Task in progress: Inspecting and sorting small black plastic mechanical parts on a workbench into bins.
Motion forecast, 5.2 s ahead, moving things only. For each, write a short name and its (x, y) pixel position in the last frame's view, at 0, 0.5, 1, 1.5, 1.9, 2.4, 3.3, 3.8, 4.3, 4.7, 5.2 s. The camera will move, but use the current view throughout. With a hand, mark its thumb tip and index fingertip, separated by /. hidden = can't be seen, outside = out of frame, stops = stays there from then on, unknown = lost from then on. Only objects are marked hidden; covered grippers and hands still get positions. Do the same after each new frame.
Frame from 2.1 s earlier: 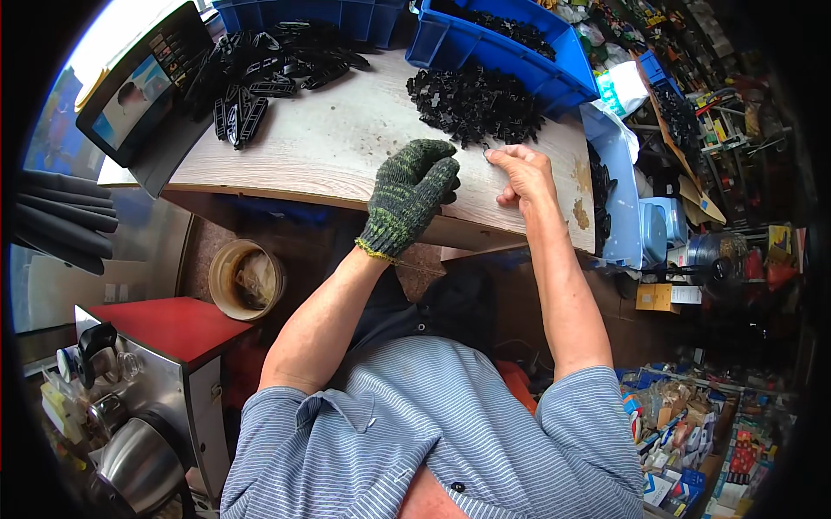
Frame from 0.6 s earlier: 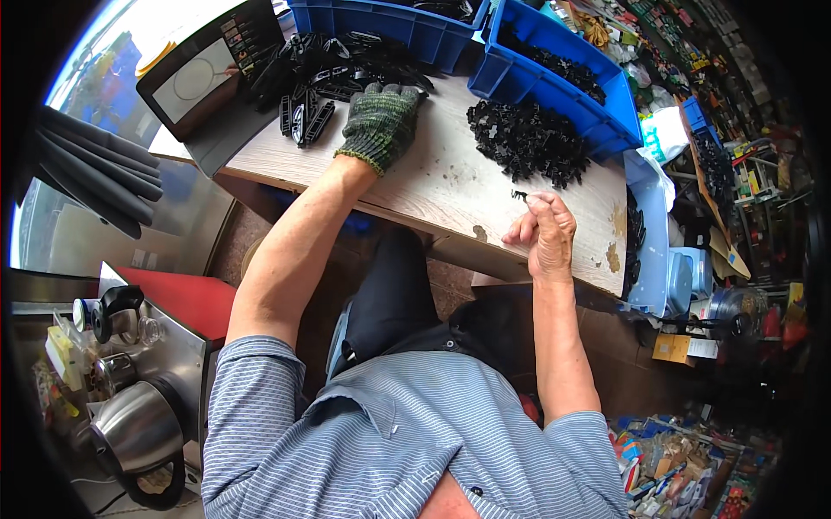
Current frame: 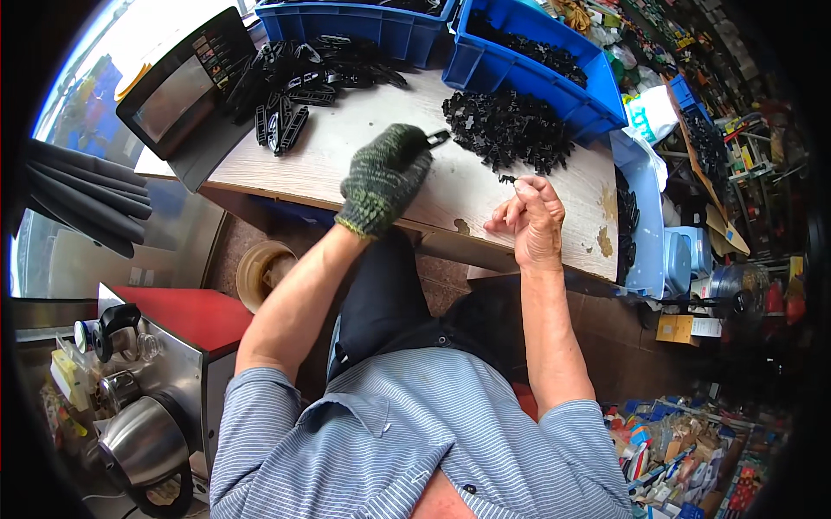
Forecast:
long black plastic housing: (435, 139) (498, 192) (500, 192) (502, 192) (504, 191) hidden hidden hidden hidden hidden hidden
small black plastic clip: hidden hidden hidden hidden hidden hidden (480, 164) (483, 192) (490, 186) (490, 181) (508, 176)
long black plastic housing: (312, 96) (312, 96) (312, 96) (312, 96) (312, 96) (312, 96) (312, 96) (312, 96) (358, 106) (398, 117) (488, 178)
left hand: (427, 153)/(422, 139) (497, 206)/(494, 193) (494, 184)/(491, 188) (486, 185)/(484, 187) (474, 161)/(470, 146) (456, 159)/(454, 150) (469, 169)/(471, 167) (461, 164)/(461, 152) (363, 94)/(364, 85) (389, 119)/(388, 106) (472, 189)/(474, 168)
right hand: (522, 185)/(517, 183) (510, 194)/(511, 190) (504, 189)/(506, 185) (496, 185)/(508, 209) (531, 190)/(528, 212) (603, 186)/(593, 197) (491, 173)/(487, 167) (494, 183)/(494, 184) (504, 180)/(502, 182) (507, 178)/(502, 178) (520, 180)/(514, 176)

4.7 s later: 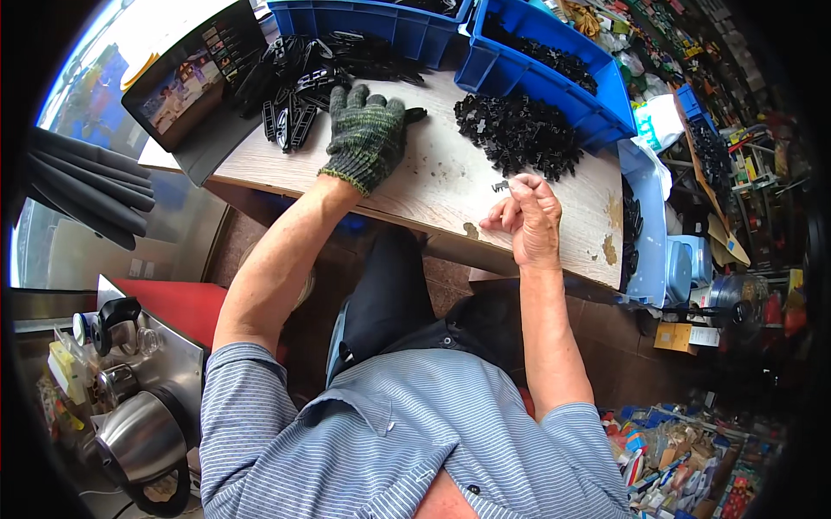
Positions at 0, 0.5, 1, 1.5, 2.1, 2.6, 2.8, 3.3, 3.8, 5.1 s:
small black plastic clip: (500, 186) (519, 182) hidden hidden hidden hidden hidden hidden hidden hidden
long black plastic housing: (409, 117) (499, 182) (504, 188) (507, 189) (511, 191) hidden hidden hidden hidden hidden
small black plastic clip: hidden hidden hidden hidden hidden hidden hidden (501, 170) (517, 182) (505, 182)
left hand: (400, 119)/(399, 105) (482, 193)/(485, 171) (506, 194)/(502, 185) (496, 179)/(490, 182) (487, 180)/(484, 170) (485, 181)/(485, 168) (486, 184)/(485, 171) (489, 186)/(487, 172) (511, 166)/(504, 167) (329, 138)/(330, 118)
right hand: (517, 183)/(512, 182) (530, 186)/(525, 182) (521, 187)/(520, 184) (511, 180)/(508, 189) (538, 186)/(532, 207) (551, 174)/(552, 178) (516, 164)/(520, 165) (503, 164)/(509, 166) (499, 181)/(508, 180) (516, 186)/(517, 187)

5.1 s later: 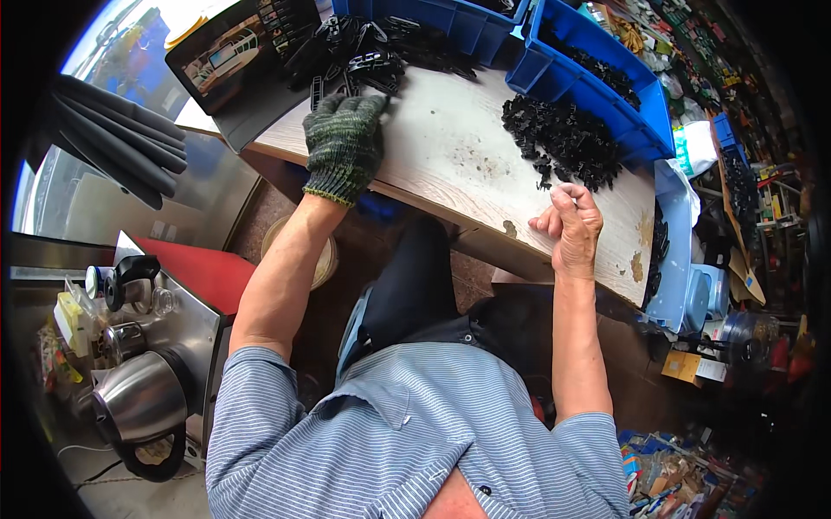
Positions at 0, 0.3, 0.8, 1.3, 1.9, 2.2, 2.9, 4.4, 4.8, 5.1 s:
long black plastic housing: hidden (400, 115) (466, 137) (535, 192) hidden hidden (642, 199) hidden hidden hidden
left hand: (376, 120)/(379, 100) (402, 120)/(389, 114) (454, 149)/(453, 131) (538, 202)/(533, 188) (530, 184)/(525, 186) (529, 182)/(523, 185) (524, 183)/(521, 170) (519, 192)/(520, 176) (521, 191)/(521, 175) (531, 165)/(528, 160)
right hand: (557, 191)/(556, 192) (558, 191)/(557, 192) (560, 189)/(558, 186) (547, 191)/(548, 185) (542, 187)/(543, 182) (543, 179)/(539, 189) (663, 210)/(641, 213) (539, 169)/(546, 170) (543, 166)/(547, 167) (537, 182)/(537, 179)

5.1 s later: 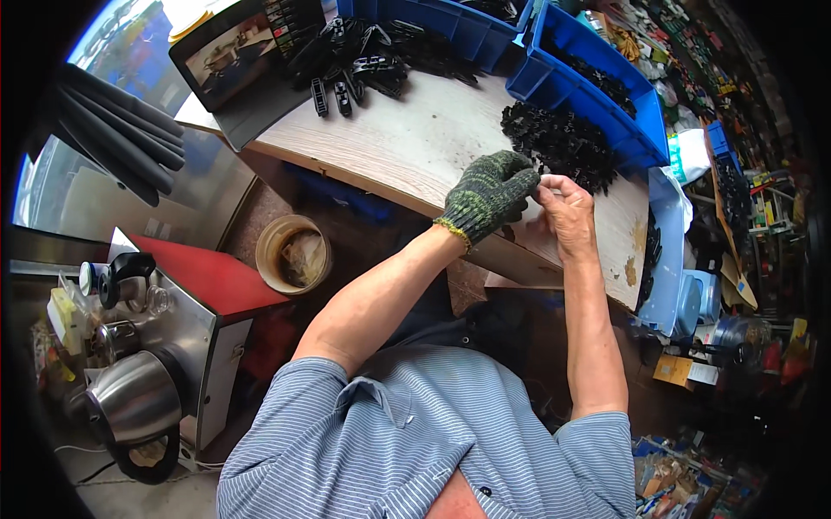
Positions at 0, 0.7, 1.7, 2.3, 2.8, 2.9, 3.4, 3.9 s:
long black plastic housing: (343, 99) (343, 99) (438, 141) (519, 179) (529, 188) (530, 188) (535, 188) (541, 188)
long black plastic housing: (319, 97) (319, 97) (346, 112) (356, 117) stops
left hand: (531, 169)/(527, 165) (527, 179)/(526, 183) (425, 145)/(430, 132) (502, 191)/(508, 168) (532, 198)/(529, 187) (532, 192)/(528, 188) (527, 182)/(522, 180) (524, 184)/(520, 183)
right hand: (536, 187)/(535, 184) (533, 188)/(534, 183) (538, 186)/(535, 185) (555, 189)/(549, 184) (544, 192)/(544, 187) (541, 191)/(541, 184) (540, 179)/(537, 182) (533, 186)/(530, 204)

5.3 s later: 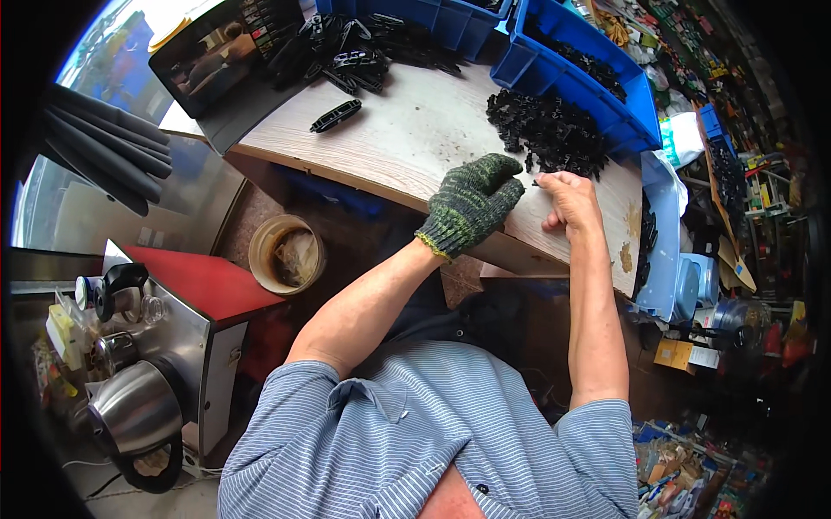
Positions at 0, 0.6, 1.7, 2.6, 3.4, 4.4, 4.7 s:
long black plastic housing: (336, 115) (336, 115) (381, 104) hidden (436, 119) (534, 194) (553, 195)
left hand: (515, 183)/(512, 164) (530, 172)/(528, 179) (395, 117)/(389, 102) (425, 103)/(426, 74) (433, 131)/(428, 121) (532, 204)/(529, 189) (535, 194)/(529, 187)
right hand: (539, 172)/(541, 184) (535, 183)/(535, 174) (549, 185)/(544, 186) (551, 186)/(548, 187) (551, 184)/(547, 182) (552, 191)/(550, 187) (547, 191)/(548, 186)

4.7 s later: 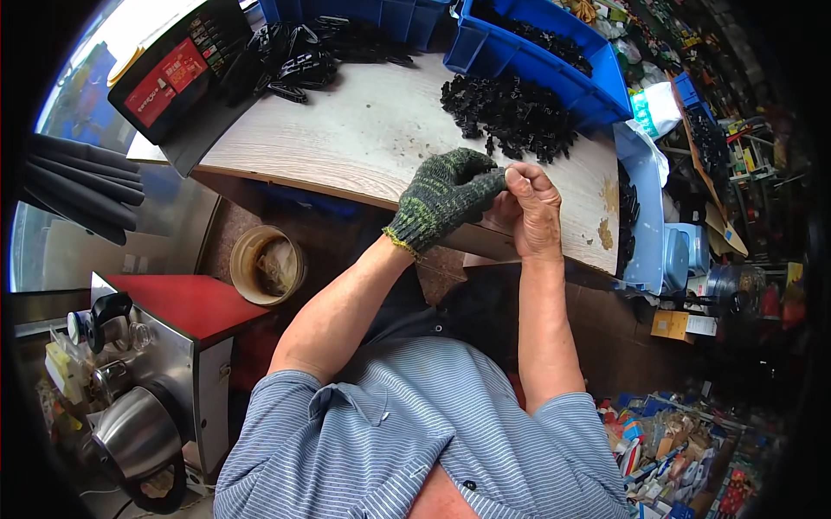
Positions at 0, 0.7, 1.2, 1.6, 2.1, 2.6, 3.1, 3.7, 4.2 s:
long black plastic housing: (515, 178) (557, 176) (582, 176) hidden hidden hidden hidden hidden hidden
long black plastic housing: (287, 92) (287, 92) (287, 92) (287, 92) (287, 92) (287, 92) (287, 92) (284, 94) (310, 107)
left hand: (497, 179)/(492, 172) (487, 175)/(483, 179) (491, 154)/(492, 144) (486, 158)/(494, 149) (491, 157)/(496, 139) (509, 173)/(508, 168) (508, 170)/(506, 164) (310, 114)/(295, 102) (315, 122)/(303, 117)
right hand: (510, 175)/(512, 170) (497, 175)/(506, 199) (597, 178)/(583, 190) (585, 181)/(580, 189) (524, 166)/(523, 162) (520, 167)/(519, 167) (515, 172)/(514, 172) (526, 175)/(528, 178) (533, 177)/(531, 180)

